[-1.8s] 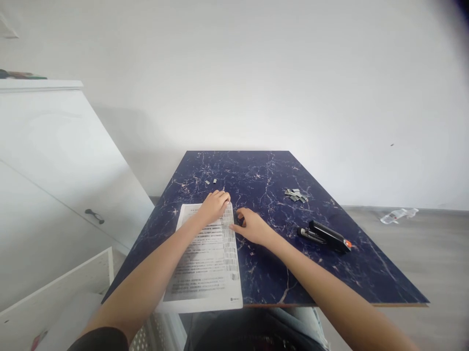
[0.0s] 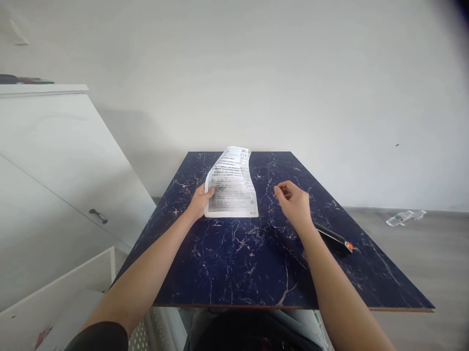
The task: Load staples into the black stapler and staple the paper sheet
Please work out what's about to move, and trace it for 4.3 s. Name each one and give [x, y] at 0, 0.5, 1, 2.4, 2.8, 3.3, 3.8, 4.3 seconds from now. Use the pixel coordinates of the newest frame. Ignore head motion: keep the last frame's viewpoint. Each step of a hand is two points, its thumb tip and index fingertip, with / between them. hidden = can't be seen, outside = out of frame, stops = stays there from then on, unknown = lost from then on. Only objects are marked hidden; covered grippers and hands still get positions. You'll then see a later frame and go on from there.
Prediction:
black stapler: [333, 241] [317, 234] [274, 220] [273, 219] [273, 219] [274, 219] [271, 220] [270, 221]
printed paper sheets: [232, 187] [232, 194] [234, 202] [239, 205] stops
left hand: [216, 188]/[218, 183] [216, 188]/[218, 181] [223, 193]/[225, 186] [229, 197]/[229, 191] [232, 200]/[232, 193] stops
right hand: [277, 188]/[277, 192] [315, 239]/[313, 233] [273, 224]/[271, 222] [277, 212]/[272, 214] [276, 210]/[276, 217] [265, 192]/[267, 198] [259, 199]/[260, 203] [258, 200]/[259, 203]

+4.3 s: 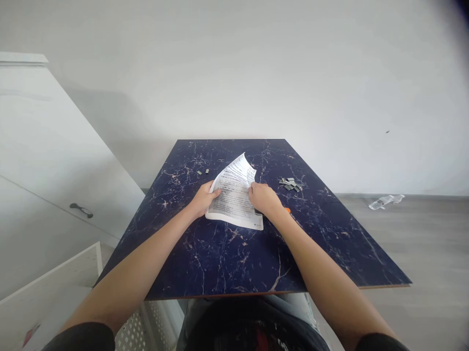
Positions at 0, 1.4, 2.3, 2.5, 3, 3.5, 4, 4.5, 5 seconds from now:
black stapler: [264, 210] [280, 211] [264, 212] [263, 211] [264, 212] [266, 212] [270, 212] [264, 204] [242, 195]
printed paper sheets: [234, 195] [234, 193] [231, 195] [231, 196] [230, 199] [219, 214] [203, 232] [200, 237] [200, 238]
left hand: [225, 190]/[224, 185] [225, 191]/[224, 187] [215, 188]/[217, 182] [209, 188]/[211, 181] [227, 205]/[231, 198] [226, 212]/[234, 211] [228, 222]/[235, 212] [228, 223]/[233, 210] [237, 204]/[236, 196]
right hand: [252, 189]/[253, 192] [253, 196]/[251, 196] [250, 188]/[253, 195] [249, 189]/[252, 197] [245, 194]/[258, 203] [248, 197]/[265, 204] [253, 202]/[266, 207] [261, 210]/[265, 205] [237, 200]/[244, 196]

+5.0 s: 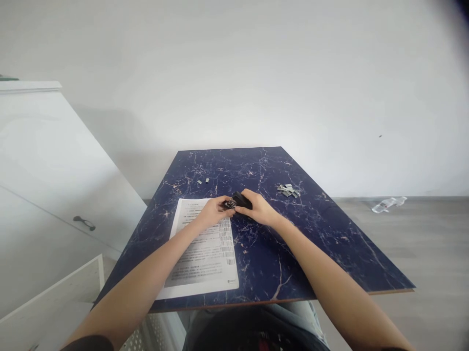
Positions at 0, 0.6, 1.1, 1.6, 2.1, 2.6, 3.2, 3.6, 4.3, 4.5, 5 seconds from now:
black stapler: [240, 203] [239, 197] [244, 198] [243, 201] [247, 197] [245, 193] [243, 197] [247, 194] [243, 195] [248, 192] [244, 197]
left hand: [236, 212]/[235, 204] [227, 198]/[230, 195] [230, 203]/[230, 194] [232, 206]/[230, 200] [229, 203]/[229, 198] [224, 198]/[225, 193] [221, 195]/[224, 193] [217, 192]/[226, 195] [218, 195]/[224, 194] [221, 196]/[226, 195] [221, 196]/[216, 197]
right hand: [236, 208]/[242, 204] [252, 188]/[244, 198] [257, 189]/[256, 196] [255, 190]/[254, 197] [259, 187]/[259, 194] [261, 181]/[256, 190] [252, 190]/[254, 191] [254, 188]/[257, 186] [249, 191]/[250, 186] [253, 187]/[255, 184] [252, 190]/[254, 190]

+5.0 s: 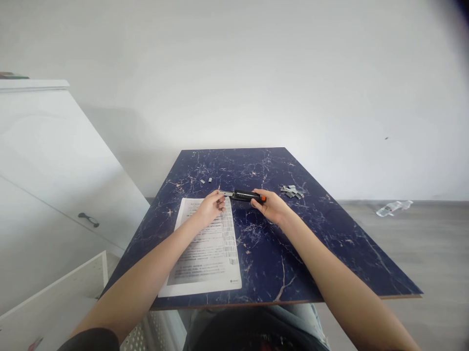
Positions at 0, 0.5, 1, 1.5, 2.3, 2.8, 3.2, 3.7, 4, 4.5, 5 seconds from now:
short staple strip: hidden hidden hidden hidden hidden hidden [218, 195] [226, 198] [229, 201] [243, 197] [293, 186]
left hand: [224, 195]/[220, 196] [228, 196]/[226, 197] [230, 199]/[228, 199] [230, 198]/[232, 198] [227, 196]/[230, 197] [230, 198]/[228, 198] [220, 196]/[225, 193] [226, 194]/[227, 194] [233, 203]/[231, 199] [237, 210]/[237, 201] [232, 203]/[232, 201]
right hand: [255, 190]/[258, 190] [253, 190]/[252, 194] [250, 190]/[249, 197] [247, 200]/[248, 197] [242, 207]/[242, 200] [243, 207]/[246, 201] [250, 203]/[254, 197] [249, 212]/[252, 205] [247, 199]/[247, 190] [250, 196]/[248, 195] [297, 185]/[295, 186]

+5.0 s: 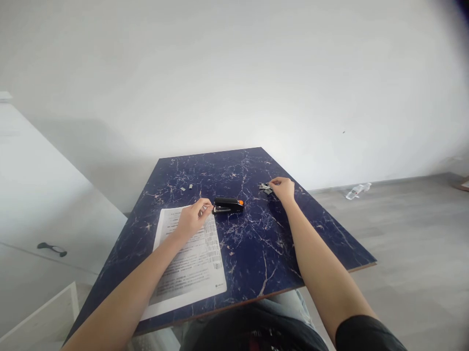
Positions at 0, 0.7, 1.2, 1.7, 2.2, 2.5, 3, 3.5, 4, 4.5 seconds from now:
black stapler: [228, 206] [227, 206] [226, 206] [265, 203] [294, 223] stops
left hand: [210, 209]/[210, 207] [215, 218]/[202, 228] [220, 235]/[207, 237] [221, 235]/[206, 238] [221, 234]/[206, 236] [220, 233]/[205, 235] [217, 228]/[204, 230] [219, 227]/[206, 230] [218, 228]/[205, 230] [212, 214]/[201, 221]
right hand: [271, 183]/[270, 184] [235, 201]/[233, 191] [230, 213]/[229, 205] [267, 210]/[267, 203] [294, 227]/[294, 220] [292, 223]/[293, 208] [217, 209]/[219, 215] [216, 217]/[217, 219] [217, 218]/[217, 218] [216, 218]/[224, 218]

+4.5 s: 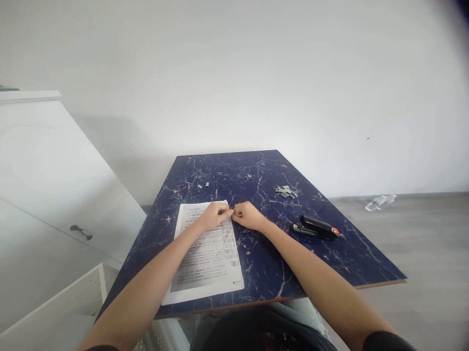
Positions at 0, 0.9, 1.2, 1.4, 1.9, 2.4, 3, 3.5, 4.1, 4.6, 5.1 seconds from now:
black stapler: [315, 227] [315, 227] [315, 227] [315, 227] [315, 229] [279, 201] [249, 201] [247, 205] [248, 204] [253, 202] [253, 202]
printed paper sheets: [204, 251] [204, 251] [204, 251] [204, 251] [204, 251] [204, 251] [204, 251] [203, 250] [188, 260] stops
left hand: [232, 212]/[221, 218] [232, 210]/[222, 216] [233, 212]/[222, 217] [234, 212]/[222, 217] [233, 212]/[222, 217] [233, 215]/[222, 219] [233, 219]/[224, 222] [232, 227]/[223, 225] [220, 232]/[210, 228] [200, 187]/[200, 183] [199, 189]/[200, 188]
right hand: [234, 216]/[243, 217] [234, 217]/[244, 218] [236, 213]/[247, 217] [251, 207]/[261, 215] [313, 230]/[313, 217] [277, 202]/[274, 192] [248, 203]/[246, 197] [247, 207]/[246, 201] [248, 206]/[246, 201] [255, 189]/[251, 187] [271, 185]/[267, 192]

